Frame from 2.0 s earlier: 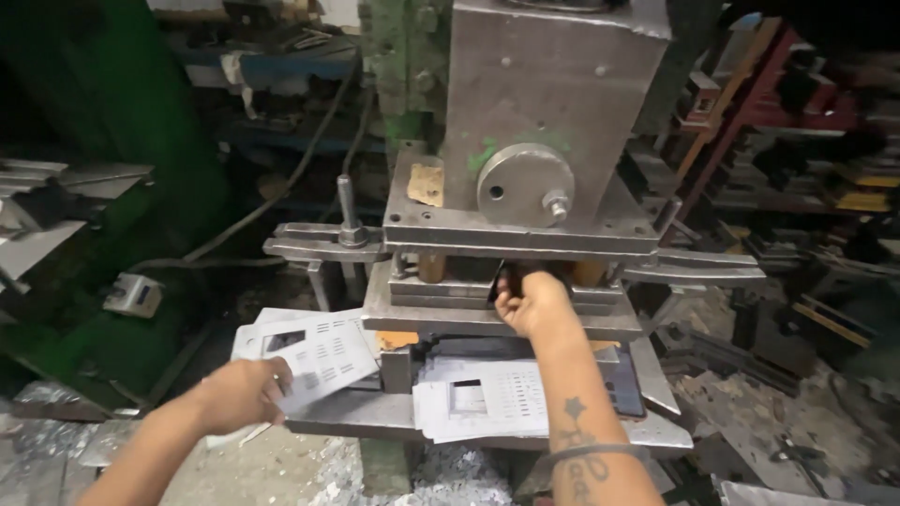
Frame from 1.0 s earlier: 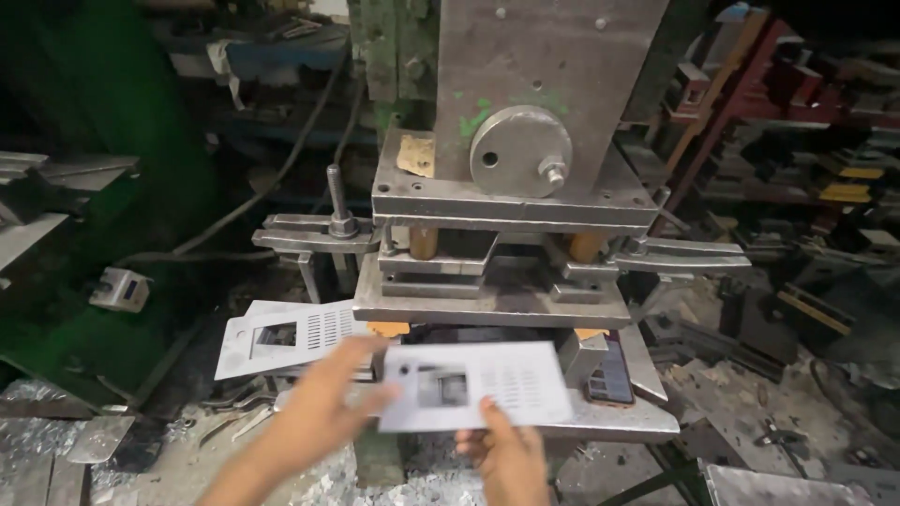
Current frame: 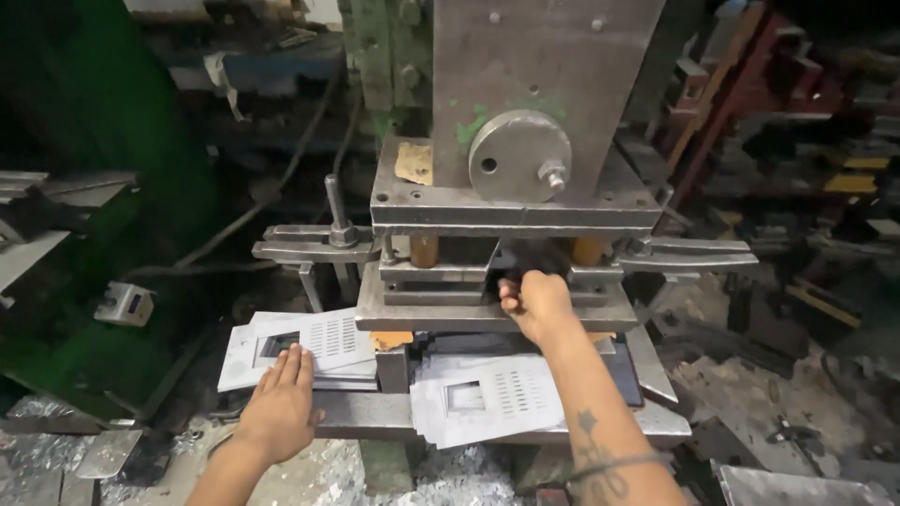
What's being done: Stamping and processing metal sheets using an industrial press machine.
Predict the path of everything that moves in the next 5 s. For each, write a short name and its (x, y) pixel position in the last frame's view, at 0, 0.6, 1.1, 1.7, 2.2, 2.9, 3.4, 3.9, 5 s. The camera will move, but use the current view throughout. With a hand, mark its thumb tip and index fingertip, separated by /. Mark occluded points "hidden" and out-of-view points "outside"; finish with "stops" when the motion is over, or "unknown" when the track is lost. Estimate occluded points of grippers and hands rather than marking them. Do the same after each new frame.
slotted metal sheet: (506, 264) (511, 266) (506, 276) (506, 361) (493, 399) (493, 399) (493, 399) (493, 399) hidden
slotted metal sheet: (298, 347) (298, 347) (302, 350) (267, 416) (418, 450) (515, 271) (510, 266) (509, 267) (506, 374)
slotted metal sheet: hidden hidden hidden (302, 356) (302, 356) (302, 356) (302, 356) (302, 356) (284, 368)
left hand: (317, 417)/(301, 353) (287, 403)/(305, 353) (283, 387)/(299, 364) (271, 474)/(273, 433) (397, 498)/(406, 448) (330, 421)/(307, 350) (327, 424)/(304, 352) (329, 424)/(305, 353) (282, 408)/(281, 378)
right hand: (521, 279)/(508, 279) (513, 285)/(500, 282) (514, 287)/(500, 282) (536, 394)/(526, 400) (439, 463)/(442, 434) (518, 303)/(504, 310) (527, 288)/(512, 282) (518, 289)/(504, 285) (542, 406)/(526, 411)

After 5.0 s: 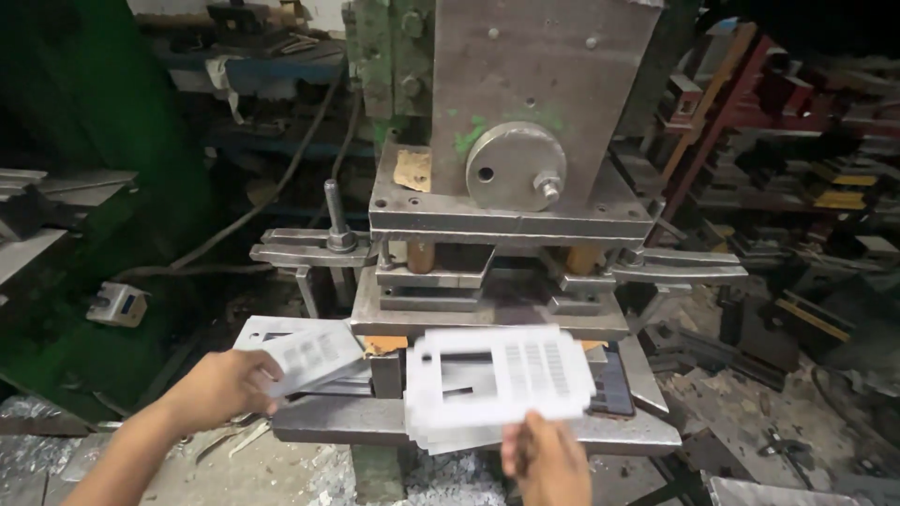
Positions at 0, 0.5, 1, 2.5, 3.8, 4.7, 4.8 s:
slotted metal sheet: (499, 377) (487, 400) (487, 400) (487, 400) hidden hidden hidden
slotted metal sheet: (278, 368) (379, 455) (505, 290) (502, 271) (480, 402) stops
slotted metal sheet: hidden (300, 355) (300, 355) (302, 348) (329, 411) (507, 269) (505, 272)
left hand: (275, 409)/(275, 379) (348, 487)/(363, 474) (321, 418)/(303, 363) (310, 434)/(299, 360) (299, 453)/(309, 429) (318, 424)/(300, 357) (317, 424)/(299, 359)

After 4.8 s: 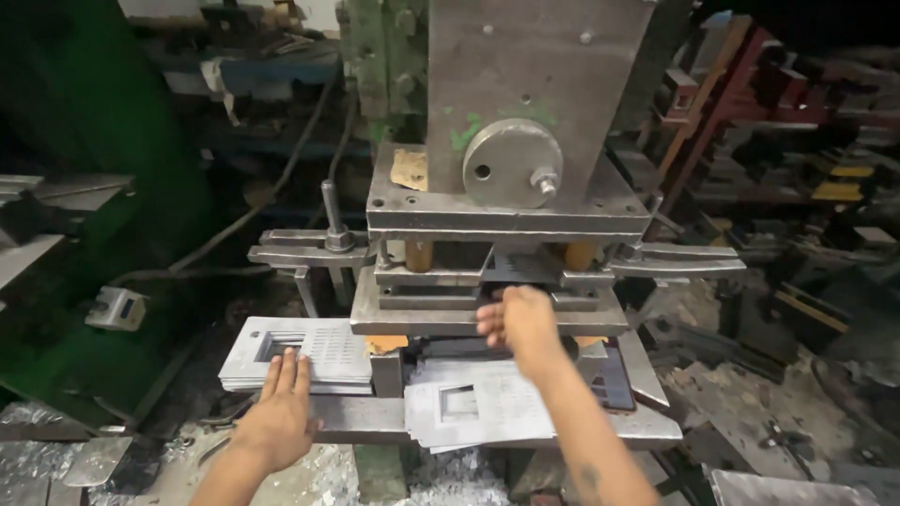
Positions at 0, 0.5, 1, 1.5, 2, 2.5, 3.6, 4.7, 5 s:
slotted metal sheet: (503, 268) (501, 263) (500, 266) (498, 268) (499, 274) (495, 266) (481, 396) stops
slotted metal sheet: (300, 350) (300, 350) (300, 350) (300, 350) (298, 349) (290, 349) (484, 346) (502, 264) (503, 263)
left hand: (316, 423)/(298, 358) (316, 422)/(296, 357) (317, 423)/(296, 357) (288, 401)/(296, 357) (283, 384)/(292, 354) (286, 387)/(287, 364) (339, 397)/(300, 340) (326, 415)/(296, 344) (299, 405)/(300, 346)
right hand: (508, 294)/(494, 298) (512, 286)/(500, 280) (508, 288)/(497, 287) (507, 288)/(496, 288) (506, 288)/(494, 288) (509, 285)/(498, 288) (521, 369)/(517, 354) (507, 289)/(499, 286) (509, 288)/(500, 286)

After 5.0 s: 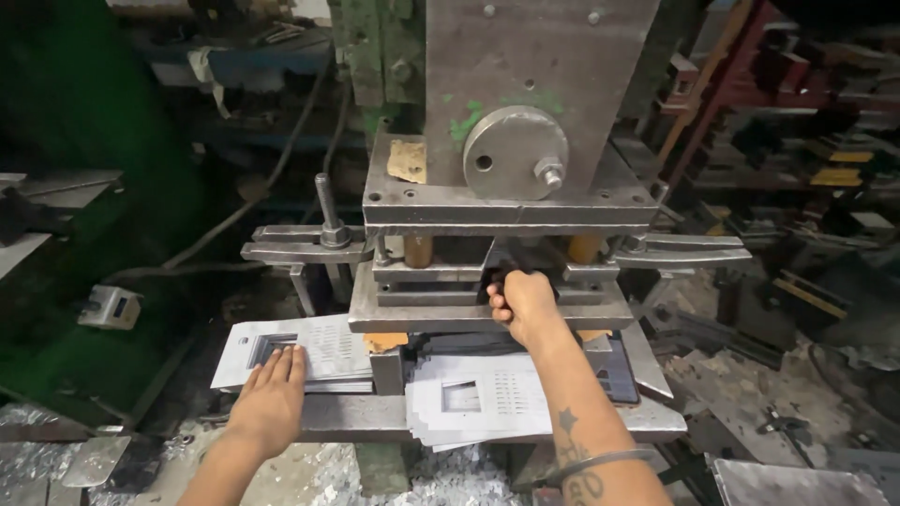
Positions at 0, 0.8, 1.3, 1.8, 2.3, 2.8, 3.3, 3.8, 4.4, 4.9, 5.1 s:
slotted metal sheet: (502, 260) (498, 265) (482, 399) (482, 399) (482, 399) (482, 399) (482, 399) (482, 399) hidden hidden hidden
slotted metal sheet: (291, 350) (267, 400) (345, 408) (493, 350) (500, 267) (500, 261) (501, 259) (503, 269) (491, 365) (482, 389) (482, 389)
slotted metal sheet: hidden (291, 349) (291, 349) (291, 349) (291, 349) (291, 349) (291, 349) (294, 354) (278, 364) (371, 359) (486, 318)
left hand: (296, 408)/(295, 348) (279, 456)/(287, 404) (347, 477)/(357, 417) (326, 389)/(304, 344) (314, 418)/(291, 346) (313, 417)/(289, 346) (288, 395)/(292, 346) (267, 395)/(283, 376) (187, 393)/(196, 408) (259, 381)/(276, 382) (391, 327)/(409, 331)
right hand: (508, 285)/(499, 283) (513, 285)/(505, 289) (498, 446)/(487, 457) (530, 362)/(521, 350) (512, 285)/(496, 290) (506, 277)/(493, 276) (508, 279)/(494, 280) (509, 281)/(493, 280) (529, 393)/(514, 400) (476, 440)/(462, 443) (493, 355)/(477, 356)

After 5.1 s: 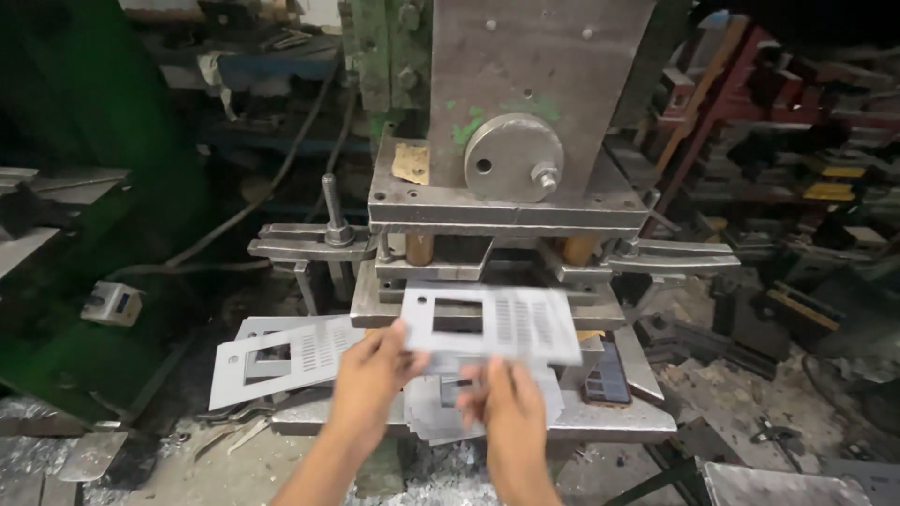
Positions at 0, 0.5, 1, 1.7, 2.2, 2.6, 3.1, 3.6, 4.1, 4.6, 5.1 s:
slotted metal sheet: (488, 325) (501, 263) (501, 264) (502, 272) (484, 392) (479, 400) (479, 400) (479, 400) (479, 400) hidden hidden
slotted metal sheet: (288, 361) (288, 361) (288, 361) (252, 376) (282, 366) (498, 298) (498, 268) (498, 274) (504, 272) (487, 399) (487, 399)
slotted metal sheet: hidden hidden hidden hidden hidden (279, 367) (279, 367) (279, 367) (228, 401) (348, 371) (485, 308)
left hand: (394, 331)/(412, 335) (303, 409)/(322, 410) (195, 396)/(207, 416) (168, 419)/(180, 427) (180, 402)/(197, 404) (407, 318)/(422, 321) (277, 451)/(293, 451) (186, 412)/(210, 430) (136, 455)/(147, 453) (246, 413)/(261, 410) (422, 340)/(435, 342)
right hand: (494, 361)/(478, 362) (512, 277)/(497, 280) (504, 283)/(495, 283) (514, 278)/(505, 274) (520, 426)/(505, 440) (503, 322)/(485, 324) (511, 285)/(499, 279) (507, 291)/(495, 290) (512, 285)/(504, 282) (515, 435)/(502, 447) (524, 331)/(510, 343)

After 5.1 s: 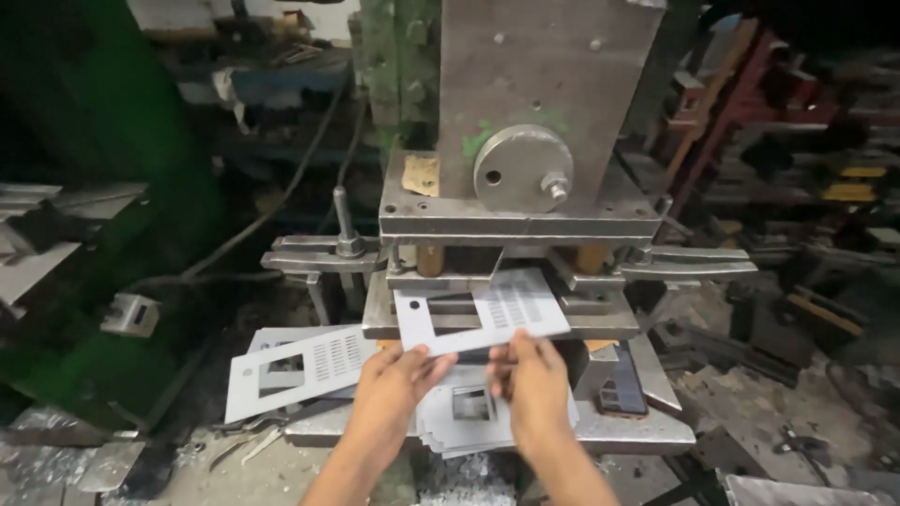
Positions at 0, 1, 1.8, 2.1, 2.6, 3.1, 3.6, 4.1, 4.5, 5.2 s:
slotted metal sheet: (481, 312) (500, 272) (496, 285) (491, 288) (496, 375) (482, 406) stops
slotted metal sheet: (301, 371) (301, 371) (296, 355) (251, 399) (253, 392) (457, 346) (498, 272) (502, 271) (496, 277) (488, 289)
right hand: (520, 334)/(506, 346) (511, 291)/(504, 286) (506, 299)/(494, 293) (506, 292)/(493, 286) (527, 410)/(516, 418) (490, 433)/(478, 431) (507, 289)/(496, 284) (506, 293)/(496, 291) (504, 294)/(492, 291) (510, 306)/(502, 310)

